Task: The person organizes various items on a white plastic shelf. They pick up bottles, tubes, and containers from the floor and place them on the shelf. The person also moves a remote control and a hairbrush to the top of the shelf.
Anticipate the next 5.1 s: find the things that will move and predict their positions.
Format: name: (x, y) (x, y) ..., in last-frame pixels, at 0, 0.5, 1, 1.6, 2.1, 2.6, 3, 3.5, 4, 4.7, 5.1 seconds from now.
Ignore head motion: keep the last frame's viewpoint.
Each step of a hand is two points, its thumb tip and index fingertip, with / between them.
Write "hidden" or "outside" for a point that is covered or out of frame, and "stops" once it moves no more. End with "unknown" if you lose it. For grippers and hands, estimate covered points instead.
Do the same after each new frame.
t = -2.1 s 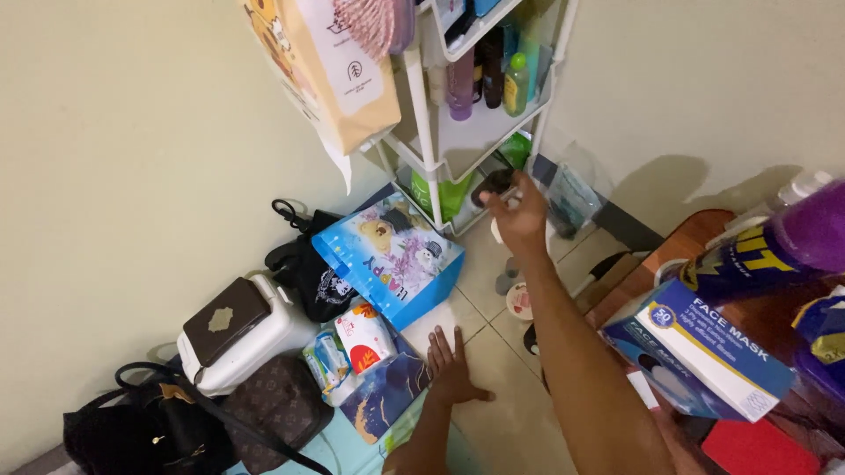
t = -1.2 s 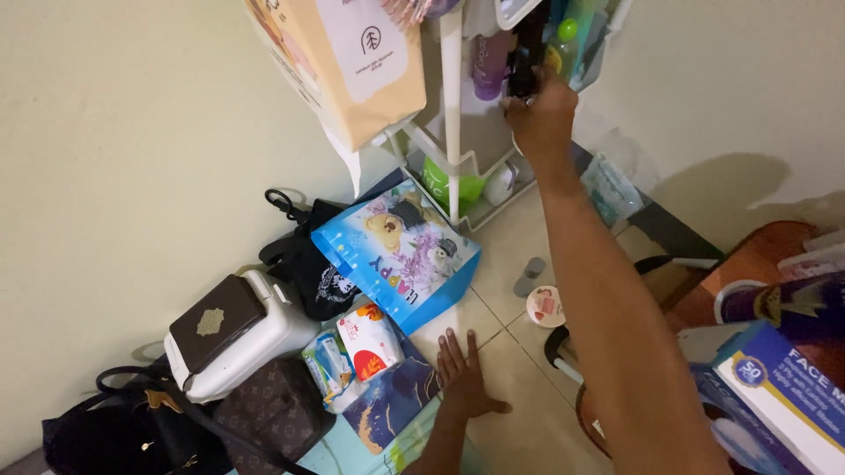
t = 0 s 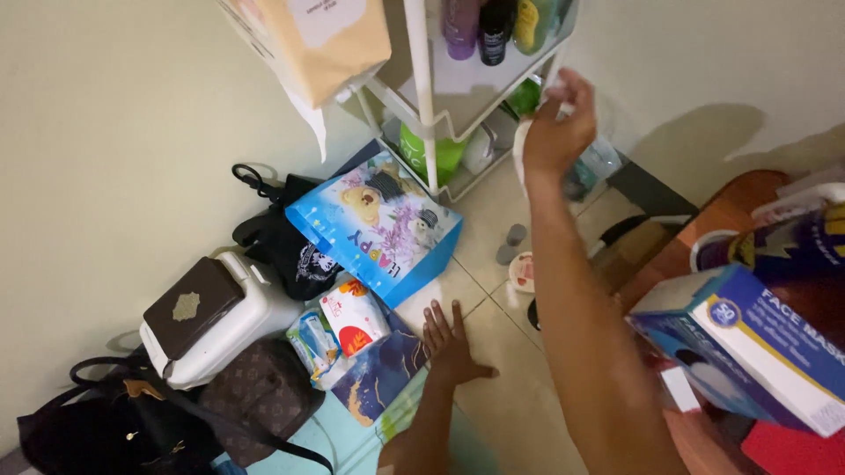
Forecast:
small grey bottle: (506, 253) hidden hidden (508, 132) (471, 63) hidden hidden hidden (430, 44) stops
crumpled white tissue: (560, 90) hidden hidden hidden hidden hidden hidden (467, 85) (448, 103) (416, 132) (473, 72)
right hand: (558, 99)/(561, 73) (484, 240)/(484, 238) (498, 265)/(496, 256) (497, 141)/(518, 145) (475, 78)/(468, 60) (442, 48)/(436, 46) (451, 27)/(447, 15) (473, 93)/(481, 70) (473, 118)/(447, 111) (426, 148)/(406, 144) (468, 101)/(473, 81)

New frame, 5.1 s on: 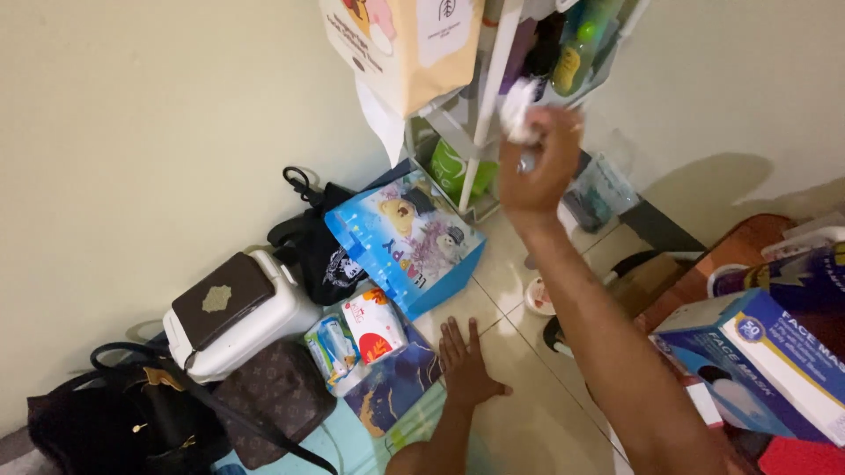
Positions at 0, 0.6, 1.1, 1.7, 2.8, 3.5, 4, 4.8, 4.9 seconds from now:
small grey bottle: (531, 261) (531, 261) (531, 261) hidden (576, 163) (499, 91) (494, 97) (485, 86) (485, 86)
crumpled white tissue: (520, 111) (484, 120) (565, 166) hidden hidden hidden hidden (560, 116) hidden
right hand: (512, 135)/(520, 119) (477, 138)/(477, 131) (566, 171)/(567, 159) (532, 261)/(533, 262) (559, 165)/(574, 167) (490, 94)/(509, 94) (494, 99)/(507, 105) (558, 121)/(554, 106) (560, 142)/(552, 128)

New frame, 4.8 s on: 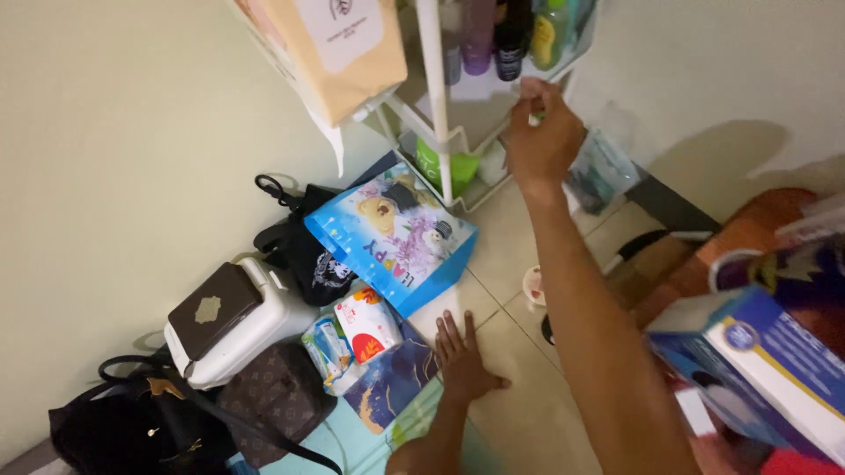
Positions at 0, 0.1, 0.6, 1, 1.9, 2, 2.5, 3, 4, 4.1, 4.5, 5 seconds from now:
round jar with pink and white lid: (535, 285) (535, 285) (535, 285) (535, 285) (533, 282) (533, 282) (483, 251) (510, 194) (447, 94) (437, 101) (426, 100) (413, 98)
left hand: (516, 384)/(466, 312) (520, 382)/(466, 311) (515, 393)/(466, 314) (509, 349)/(474, 306) (544, 308)/(545, 272) (546, 305)/(534, 269) (502, 264)/(467, 237) (507, 342)/(476, 295) (518, 379)/(483, 306) (516, 379)/(483, 307) stops
right hand: (529, 99)/(523, 83) (534, 123)/(525, 107) (552, 183)/(541, 176) (539, 189)/(533, 177) (536, 203)/(532, 189) (539, 201)/(533, 186) (484, 231)/(483, 222) (515, 175)/(513, 172) (465, 82)/(475, 80) (456, 87)/(472, 84) (446, 94)/(459, 89) (445, 100)/(448, 94)

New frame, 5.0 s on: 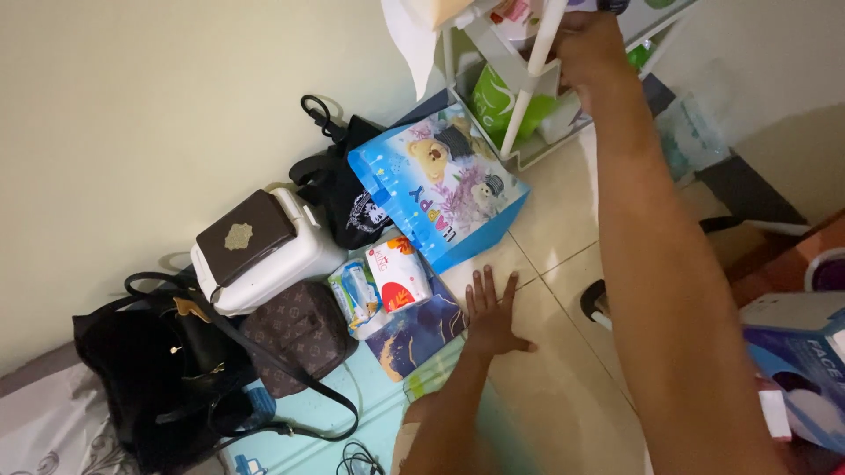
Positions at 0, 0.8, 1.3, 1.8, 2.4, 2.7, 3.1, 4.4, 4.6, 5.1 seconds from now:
crumpled white tissue: hidden (589, 45) (607, 124) (629, 224) (754, 166) outside outside hidden hidden hidden
left hand: (538, 351)/(516, 271) (536, 342)/(522, 275) (493, 358)/(490, 325) (491, 391)/(484, 351) (475, 347)/(480, 318) (456, 190)/(464, 149) unknown
right hand: (533, 32)/(534, 27) (604, 23)/(592, 39) (609, 149)/(591, 111) (625, 237)/(609, 178) (751, 150)/(753, 82) outside outside unknown

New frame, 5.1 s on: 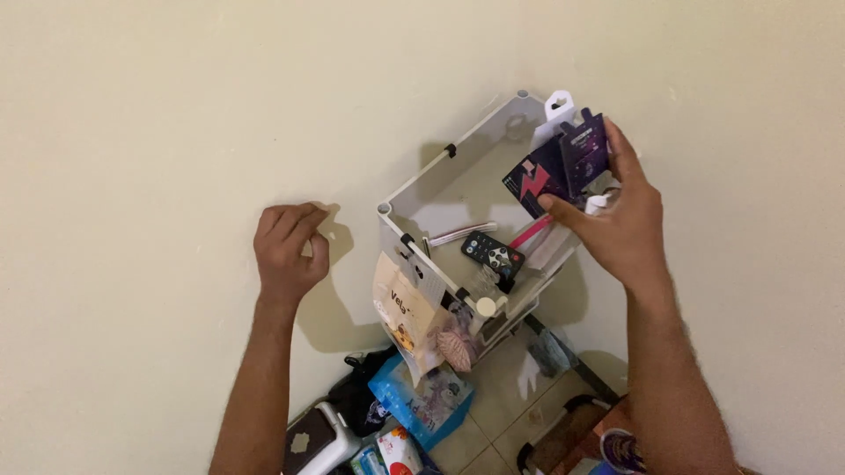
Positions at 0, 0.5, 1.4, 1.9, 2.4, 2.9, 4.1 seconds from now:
crumpled white tissue: (599, 203) (560, 317) hidden hidden hidden hidden (516, 263)
dark purple box with white hang tab: (560, 164) (491, 292) (335, 397) (380, 395) (457, 415) (502, 423) (479, 425)
left hand: (307, 227)/(326, 214) (387, 345)/(398, 296) (336, 416)/(315, 389) (380, 408)/(366, 385) (457, 438)/(440, 400) (502, 429)/(477, 409) (477, 426)/(463, 409)
right hand: (536, 197)/(608, 116) (506, 364)/(516, 224) (343, 431)/(328, 364) (375, 419)/(384, 367) (455, 438)/(468, 392) (507, 450)/(515, 400) (495, 296)/(473, 238)

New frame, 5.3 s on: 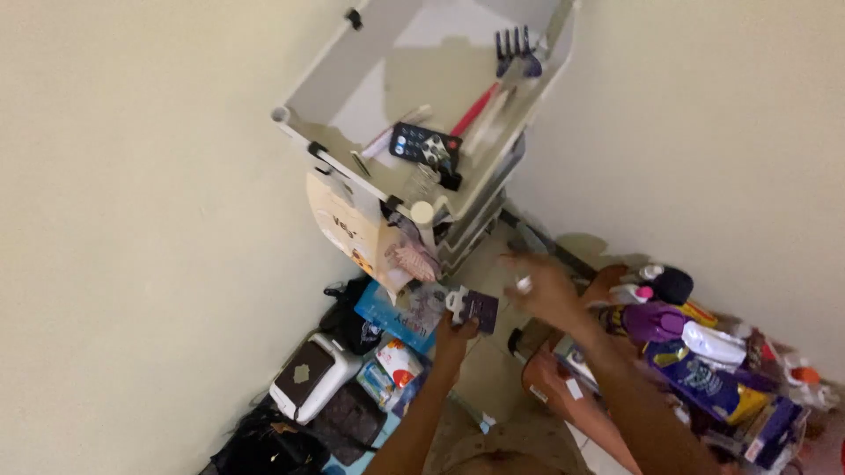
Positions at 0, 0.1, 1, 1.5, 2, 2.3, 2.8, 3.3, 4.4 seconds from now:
crumpled white tissue: (524, 284) (513, 305) hidden hidden (504, 276) (578, 176) (498, 121) (578, 120) (516, 283)
dark purple box with white hang tab: (477, 310) (479, 307) (480, 309) (475, 327) (491, 348) stops
long translucent plastic case: (492, 115) (492, 115) (492, 115) (492, 115) (492, 115) (492, 115) (506, 110) (521, 105) (483, 291)
left hand: (477, 313)/(450, 300) (480, 310)/(454, 299) (450, 354)/(454, 355) unknown
right hand: (501, 286)/(504, 268) (492, 311)/(496, 277) (479, 323)/(491, 302) (472, 341)/(489, 312) (496, 267)/(496, 265) (553, 160)/(550, 141) (481, 114)/(474, 116) (530, 110)/(529, 84) (492, 278)/(495, 269)

